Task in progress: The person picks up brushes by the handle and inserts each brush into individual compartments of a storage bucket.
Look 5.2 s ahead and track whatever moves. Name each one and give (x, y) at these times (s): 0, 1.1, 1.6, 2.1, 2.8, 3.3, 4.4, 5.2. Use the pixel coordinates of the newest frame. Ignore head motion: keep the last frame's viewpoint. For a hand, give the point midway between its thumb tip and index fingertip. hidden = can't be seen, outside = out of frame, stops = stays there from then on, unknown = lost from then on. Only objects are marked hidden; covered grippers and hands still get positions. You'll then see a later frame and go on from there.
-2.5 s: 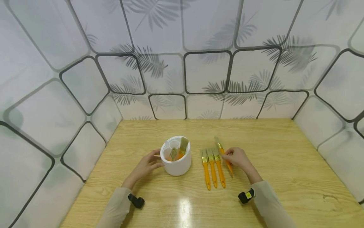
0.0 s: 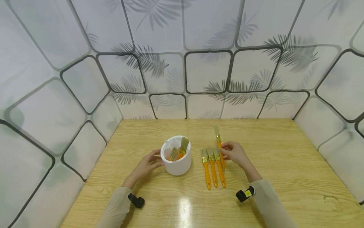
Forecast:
orange-handled paint brush: (220, 148) (217, 145) (214, 142) (210, 140) (207, 138) (204, 137) (203, 134) (202, 132)
right hand: (220, 149) (216, 146) (213, 143) (210, 141) (206, 139) (204, 139) (203, 137) (201, 134)

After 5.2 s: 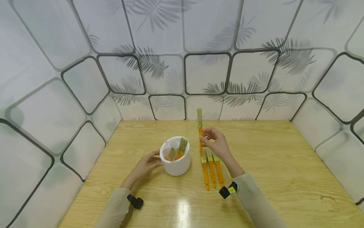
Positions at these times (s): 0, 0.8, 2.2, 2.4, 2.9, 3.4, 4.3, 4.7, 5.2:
orange-handled paint brush: (201, 132) (198, 130) (194, 127) (194, 127) (191, 128) (190, 131) (189, 134) (188, 135) (188, 136)
right hand: (200, 135) (197, 134) (193, 132) (192, 132) (190, 133) (189, 134) (189, 137) stops

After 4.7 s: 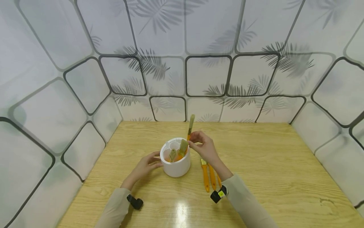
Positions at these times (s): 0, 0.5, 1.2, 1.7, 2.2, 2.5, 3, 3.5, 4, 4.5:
orange-handled paint brush: (189, 136) (189, 138) (189, 138) (187, 144) stops
right hand: (189, 139) (188, 141) (188, 142) (192, 141) (194, 141) (196, 141) (197, 142) (200, 142) (202, 143) (202, 144)

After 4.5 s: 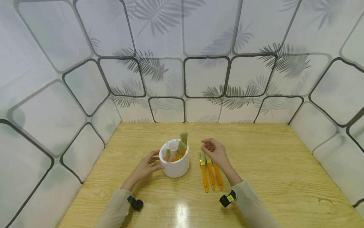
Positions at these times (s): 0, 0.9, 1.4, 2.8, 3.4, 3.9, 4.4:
right hand: (201, 145) (206, 146) (208, 147) (213, 152) (213, 159) (215, 166) (216, 169)

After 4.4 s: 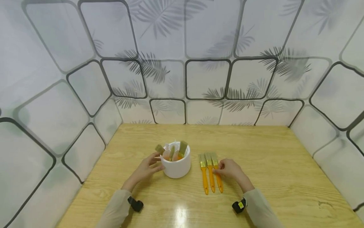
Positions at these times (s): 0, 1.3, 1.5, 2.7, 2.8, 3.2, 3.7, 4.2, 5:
orange-handled paint brush: (217, 172) (219, 170) (219, 169) (217, 167) (216, 166) (214, 163) (212, 161) (212, 158) (210, 154)
right hand: (216, 171) (218, 171) (218, 169) (214, 163) (214, 163) (212, 161) (211, 160) (212, 157) (209, 154)

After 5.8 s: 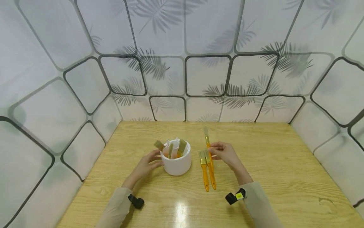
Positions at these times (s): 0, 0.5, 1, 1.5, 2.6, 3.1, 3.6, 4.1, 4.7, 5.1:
orange-handled paint brush: (209, 149) (207, 146) (204, 144) (202, 141) (199, 136) (197, 133) (195, 131) (194, 129) (192, 128) (190, 128)
right hand: (208, 148) (206, 147) (204, 145) (202, 142) (199, 137) (197, 134) (195, 133) (194, 131) (192, 130) (190, 130)

